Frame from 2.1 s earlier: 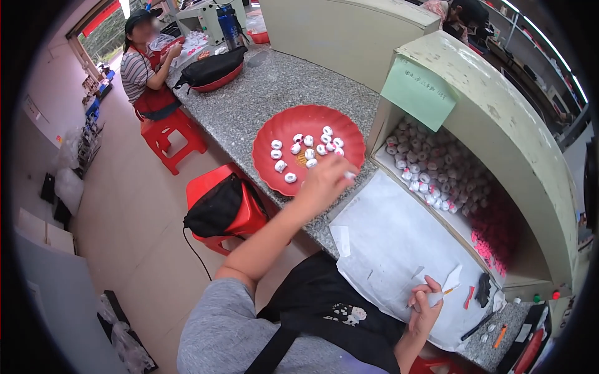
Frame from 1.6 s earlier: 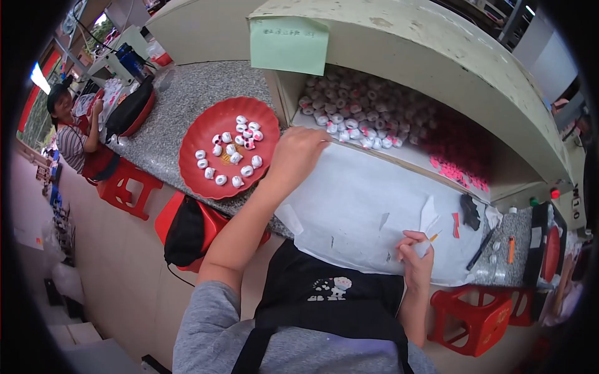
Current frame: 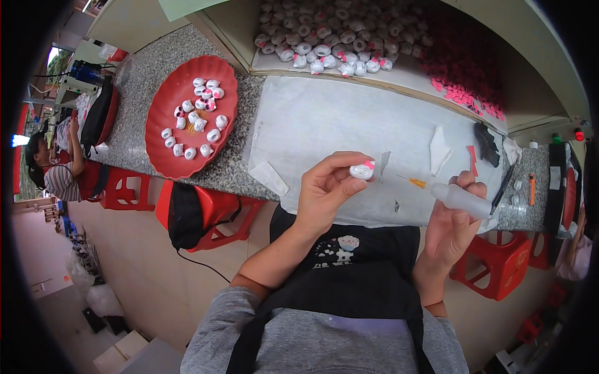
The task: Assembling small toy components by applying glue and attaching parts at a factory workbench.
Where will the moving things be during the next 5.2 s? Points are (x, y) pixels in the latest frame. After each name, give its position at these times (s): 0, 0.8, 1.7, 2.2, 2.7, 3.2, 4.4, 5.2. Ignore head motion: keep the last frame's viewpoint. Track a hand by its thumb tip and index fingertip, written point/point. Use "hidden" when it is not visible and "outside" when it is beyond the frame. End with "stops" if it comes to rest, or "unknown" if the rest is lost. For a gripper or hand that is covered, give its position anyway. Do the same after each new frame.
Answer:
translucent glue bottle with orange needle tip: (459, 198) (426, 237) (429, 238) (426, 239) (421, 241) (424, 234) (458, 94) (426, 183)
white toy cat head with pink bow: (362, 170) (371, 178) (373, 177) (375, 179) (377, 184) (372, 178) (328, 151) (360, 170)
small pink and black toy part: hidden hidden hidden hidden hidden hidden (436, 88) (383, 184)
left hand: (363, 185)/(363, 156) (370, 196)/(367, 162) (373, 193)/(371, 160) (374, 195)/(374, 163) (374, 200)/(379, 172) (372, 194)/(374, 167) (332, 165)/(323, 135) (359, 185)/(358, 157)
right hand: (454, 208)/(469, 189) (394, 251)/(442, 233) (402, 248)/(443, 233) (392, 247)/(440, 236) (391, 254)/(434, 235) (399, 241)/(437, 227) (439, 91)/(436, 81) (393, 184)/(399, 178)

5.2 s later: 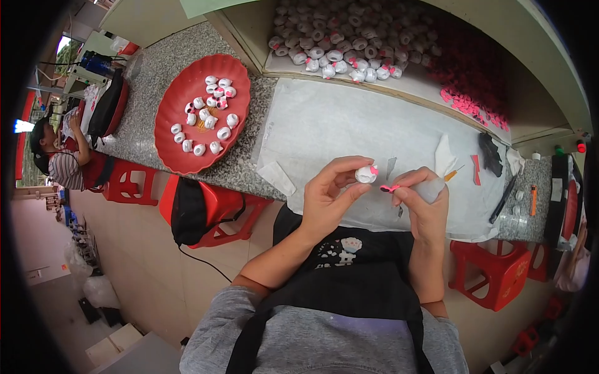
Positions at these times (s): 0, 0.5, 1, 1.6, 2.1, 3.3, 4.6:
translucent glue bottle with orange needle tip: (430, 189) (414, 186) (402, 194) (406, 191) (406, 189) (400, 183) (409, 192)
white toy cat head with pink bow: (366, 174) (371, 178) (371, 184) (376, 189) (375, 183) (366, 180) (360, 196)
small pink and black toy part: (387, 189) (370, 185) (376, 188) (380, 193) (379, 186) (377, 182) (384, 193)
left hand: (365, 189)/(364, 161) (366, 191)/(370, 169) (364, 193)/(367, 174) (367, 198)/(370, 184) (366, 193)/(372, 175) (364, 190)/(370, 169) (370, 202)/(377, 185)
right hand: (397, 189)/(403, 183) (383, 186)/(388, 184) (369, 202)/(376, 175) (374, 202)/(380, 183) (377, 194)/(377, 171) (375, 188)/(377, 170) (382, 198)/(390, 179)

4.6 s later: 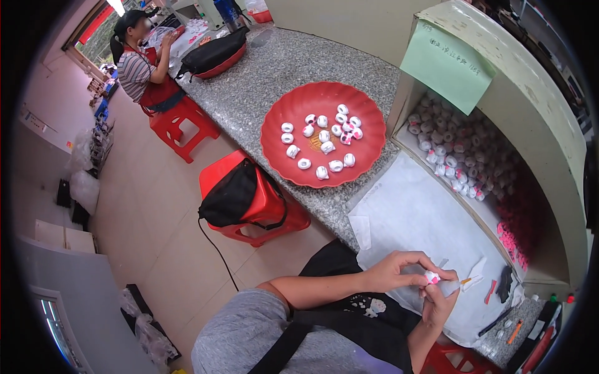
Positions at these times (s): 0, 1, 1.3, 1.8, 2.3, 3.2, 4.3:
translucent glue bottle with orange needle tip: (449, 287) (453, 299) (450, 299) (455, 295) (472, 303) (454, 316) (452, 319)
white toy cat head with pink bow: (431, 278) (365, 152) stops
white toy cat head with pink bow: (480, 195) (480, 195) (483, 192) (451, 241) (435, 261) (434, 266) (435, 272)
left hand: (423, 283)/(434, 273) (471, 200)/(484, 193) (475, 196)/(479, 193) (451, 248)/(459, 231) (431, 271)/(439, 248) (429, 277)/(436, 256) (429, 283)/(438, 262)
right hand: (430, 284)/(440, 272) (440, 293)/(447, 280) (437, 294)/(442, 283) (447, 302)/(460, 285) (464, 309)/(480, 299) (431, 317)/(463, 315) (434, 322)/(460, 321)

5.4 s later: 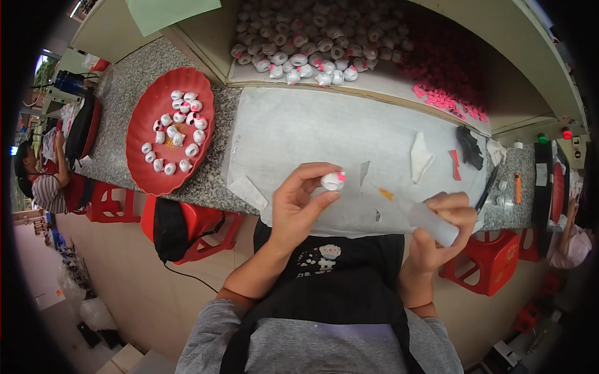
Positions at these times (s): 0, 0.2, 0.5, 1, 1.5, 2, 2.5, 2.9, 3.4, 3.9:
translucent glue bottle with orange needle tip: (431, 223) (445, 146) (430, 91) (425, 110) (381, 173) (397, 186) (388, 196) (382, 206) (385, 207) (388, 199)
white toy cat head with pink bow: (333, 180) (306, 164) (309, 169) (312, 165) (345, 186) (340, 187) (345, 190) (345, 198) (355, 205) (359, 196)
small pink and black toy part: hidden hidden hidden hidden hidden (361, 179) (347, 197) (349, 202) (357, 208) (363, 200)
left hand: (336, 197)/(331, 169) (312, 180)/(302, 150) (315, 185)/(305, 155) (319, 180)/(308, 151) (346, 201)/(345, 173) (341, 203)/(337, 172) (344, 202)/(345, 182) (342, 212)/(346, 187) (348, 216)/(350, 199) (352, 206)/(355, 190)
right hand: (412, 225)/(442, 216) (433, 150)/(446, 137) (422, 91)/(434, 87) (422, 109)/(426, 100) (355, 183)/(356, 178) (368, 184)/(372, 181) (358, 200)/(362, 195) (351, 214)/(360, 187) (352, 217)/(358, 198) (356, 207)/(363, 188)

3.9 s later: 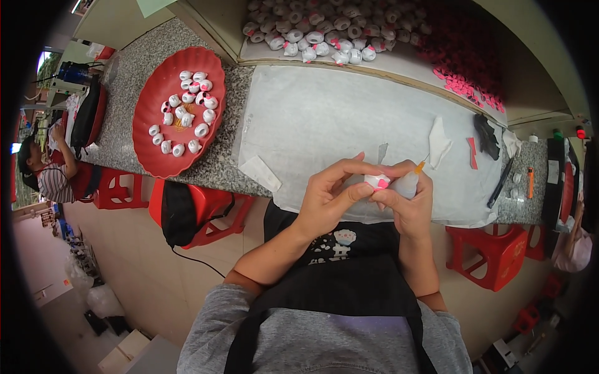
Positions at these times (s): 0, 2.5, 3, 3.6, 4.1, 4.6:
translucent glue bottle with orange needle tip: (407, 184) (434, 203) (443, 208) (441, 203) (442, 166) (397, 49)
right hand: (374, 192)/(381, 172) (414, 209)/(413, 186) (423, 212)/(425, 191) (422, 207)/(423, 188) (421, 170)/(422, 149) (387, 50)/(394, 40)

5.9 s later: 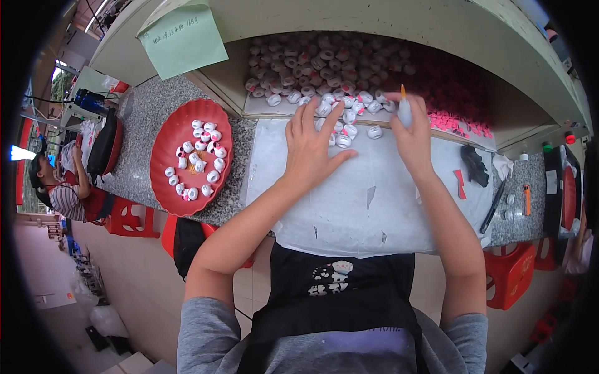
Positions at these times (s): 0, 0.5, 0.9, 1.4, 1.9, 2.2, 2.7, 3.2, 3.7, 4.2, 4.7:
translucent glue bottle with orange needle tip: (404, 111) (386, 128) (390, 82) (415, 123) (402, 152) (409, 94) (426, 166) (426, 196) (434, 203) (443, 213) (433, 223)
white toy cat head with pink bow: (375, 132) (369, 129) (370, 134) (370, 134) (389, 156) hidden hidden hidden hidden hidden hidden
white toy cat head with pink bow: (343, 141) (357, 134) (355, 131) (355, 131) hidden hidden hidden hidden hidden hidden hidden
bunch of white toy cat heads: (339, 124) (354, 120) hidden hidden hidden hidden hidden hidden hidden hidden hidden
left hand: (351, 150)/(342, 107) (362, 141)/(360, 114) (366, 79)/(363, 61) (370, 176)/(372, 159) (367, 145)/(367, 131) (367, 101)/(367, 88) (297, 19)/(292, 2) (296, 16)/outside (300, 13)/outside (361, 54)/(346, 46) (373, 159)/(381, 143)
right hand: (395, 117)/(394, 98) (374, 137)/(370, 117) (381, 90)/(382, 84) (403, 122)/(405, 111) (392, 159)/(392, 150) (391, 97)/(389, 87) (408, 165)/(408, 151) (406, 197)/(407, 185) (413, 203)/(415, 193) (425, 210)/(427, 198) (414, 221)/(416, 207)

